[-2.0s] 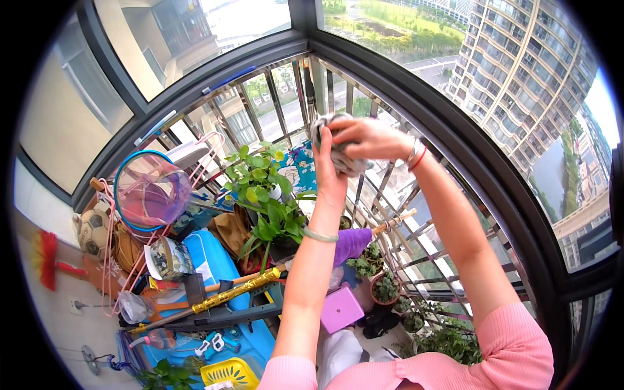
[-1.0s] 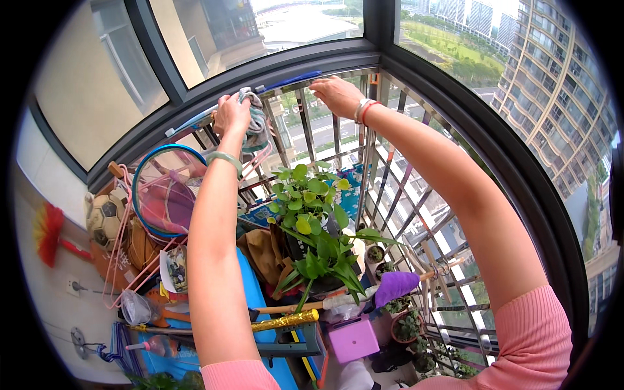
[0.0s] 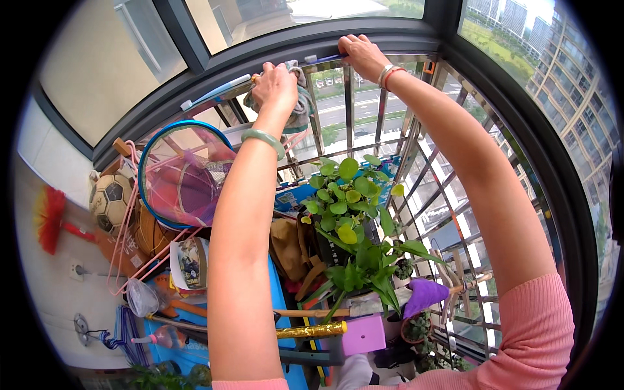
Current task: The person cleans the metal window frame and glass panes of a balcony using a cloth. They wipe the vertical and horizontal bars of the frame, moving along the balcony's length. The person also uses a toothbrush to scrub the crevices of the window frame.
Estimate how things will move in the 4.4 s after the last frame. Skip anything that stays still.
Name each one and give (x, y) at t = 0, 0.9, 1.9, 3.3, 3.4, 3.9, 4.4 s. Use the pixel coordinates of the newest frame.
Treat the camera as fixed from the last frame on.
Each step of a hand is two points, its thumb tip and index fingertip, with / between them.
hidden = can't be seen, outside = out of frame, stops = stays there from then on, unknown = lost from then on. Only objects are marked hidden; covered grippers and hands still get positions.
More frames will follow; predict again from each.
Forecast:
gray and teal striped cloth: (291, 99) (289, 75) (266, 54) (334, 43) (340, 42) (389, 36) (368, 44)
dark blue toothbrush: (330, 58) (472, 79) (465, 76) (460, 76) (457, 75) stops
left hand: (292, 74)/(282, 71) (244, 42)/(253, 45) (311, 30)/(302, 27) (362, 54)/(369, 39) (373, 52)/(379, 39) (412, 54)/(426, 41) (401, 66)/(415, 54)
right hand: (348, 54)/(346, 50) (459, 78)/(459, 77) (442, 68)/(445, 69) (442, 73)/(442, 69) (439, 73)/(439, 69) stops

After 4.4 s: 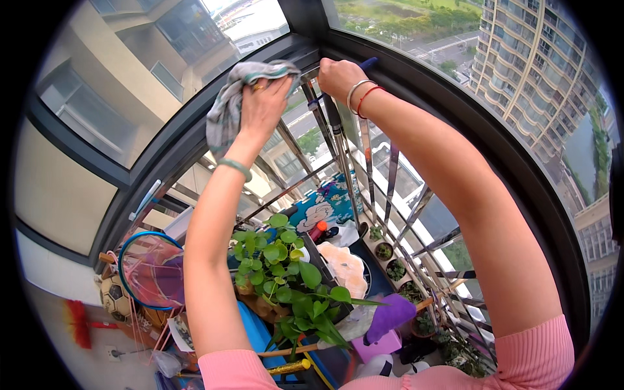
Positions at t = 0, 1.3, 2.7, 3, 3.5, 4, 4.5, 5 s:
gray and teal striped cloth: (240, 97) (184, 159) (186, 157) (195, 142) (193, 140) (180, 159) (163, 195) (128, 205)
dark blue toothbrush: (345, 80) (279, 87) (242, 106) stops
light blue toothbrush: (145, 199) (145, 199) (145, 199) (145, 199) (144, 202) (167, 101) (168, 107) (164, 114)
left hand: (285, 99)/(293, 79) (206, 158)/(203, 139) (211, 150)/(211, 134) (220, 149)/(207, 131) (221, 146)/(210, 131) (206, 153)/(209, 143) (165, 192)/(167, 180) (103, 200)/(98, 195)
right hand: (330, 81)/(331, 76) (284, 94)/(286, 84) (185, 143)/(182, 140) (159, 195)/(160, 186) (153, 192)/(153, 178) (178, 110)/(188, 115) (183, 118)/(194, 117) (184, 124)/(193, 121)

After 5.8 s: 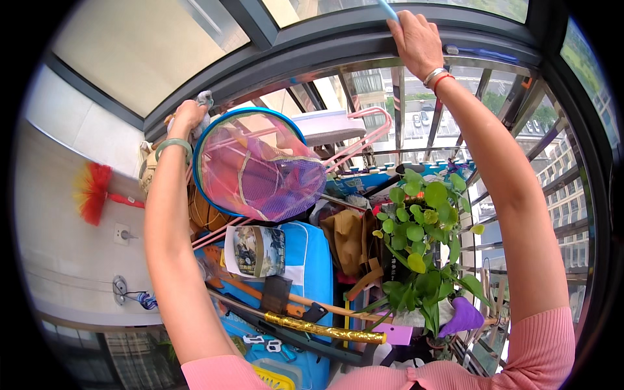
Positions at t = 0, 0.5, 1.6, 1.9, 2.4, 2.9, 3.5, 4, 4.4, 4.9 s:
gray and teal striped cloth: (198, 112) (219, 95) (312, 65) (325, 56) (196, 98) (215, 92) (305, 64) (295, 48) (264, 56) (326, 46)
light blue toothbrush: (386, 8) (381, 7) (375, 3) outside outside (367, 1) outside outside outside outside
left hand: (206, 106)/(197, 111) (229, 94)/(217, 98) (351, 51)/(338, 57) (279, 25)/(292, 29) (178, 77)/(177, 82) (242, 80)/(238, 86) (355, 60)/(349, 46) (335, 44)/(323, 24) (304, 44)/(298, 36) (383, 48)/(389, 28)

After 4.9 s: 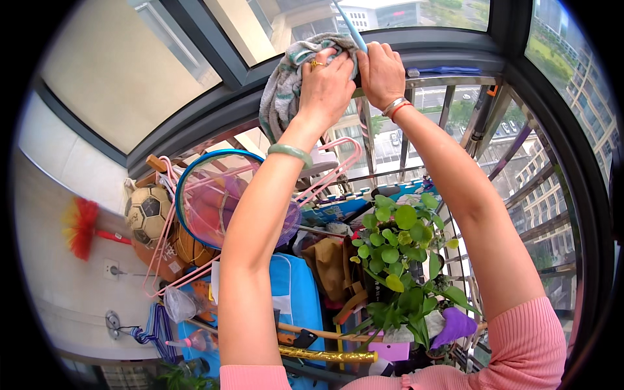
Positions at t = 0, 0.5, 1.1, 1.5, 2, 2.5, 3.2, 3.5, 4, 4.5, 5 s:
gray and teal striped cloth: (294, 83) (279, 85) (300, 81) (268, 114) (352, 150) (333, 134) (329, 144) (332, 144) (330, 148) (329, 141) (338, 178)
light blue toothbrush: (350, 25) (343, 26) (357, 25) (323, 41) (309, 80) (314, 92) (318, 90) (318, 91) (323, 88) (332, 85) hidden
left hand: (348, 80)/(353, 60) (315, 91)/(316, 67) (339, 87)/(352, 71) (301, 118)/(301, 100) (359, 131)/(356, 118) (347, 135)/(341, 114) (323, 127)/(322, 113) (326, 129)/(324, 115) (322, 128)/(323, 123) (321, 116)/(323, 104) (186, 5)/outside
right hand: (358, 52)/(364, 54) (355, 53)/(361, 54) (362, 51)/(367, 52) (349, 59)/(351, 52) (344, 81)/(331, 70) (345, 84)/(334, 76) (347, 81)/(348, 76) (346, 82)/(348, 74) (348, 71)/(350, 62) (418, 145)/(419, 129) (339, 147)/(367, 84)

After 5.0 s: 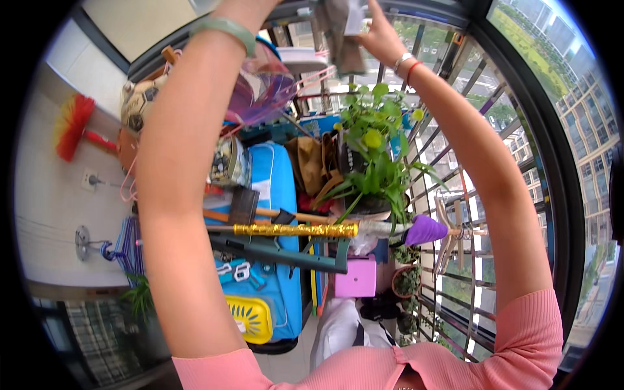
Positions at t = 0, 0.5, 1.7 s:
gray and teal striped cloth: (341, 31) (399, 71) outside
right hand: (343, 18)/outside outside/(369, 3) unknown

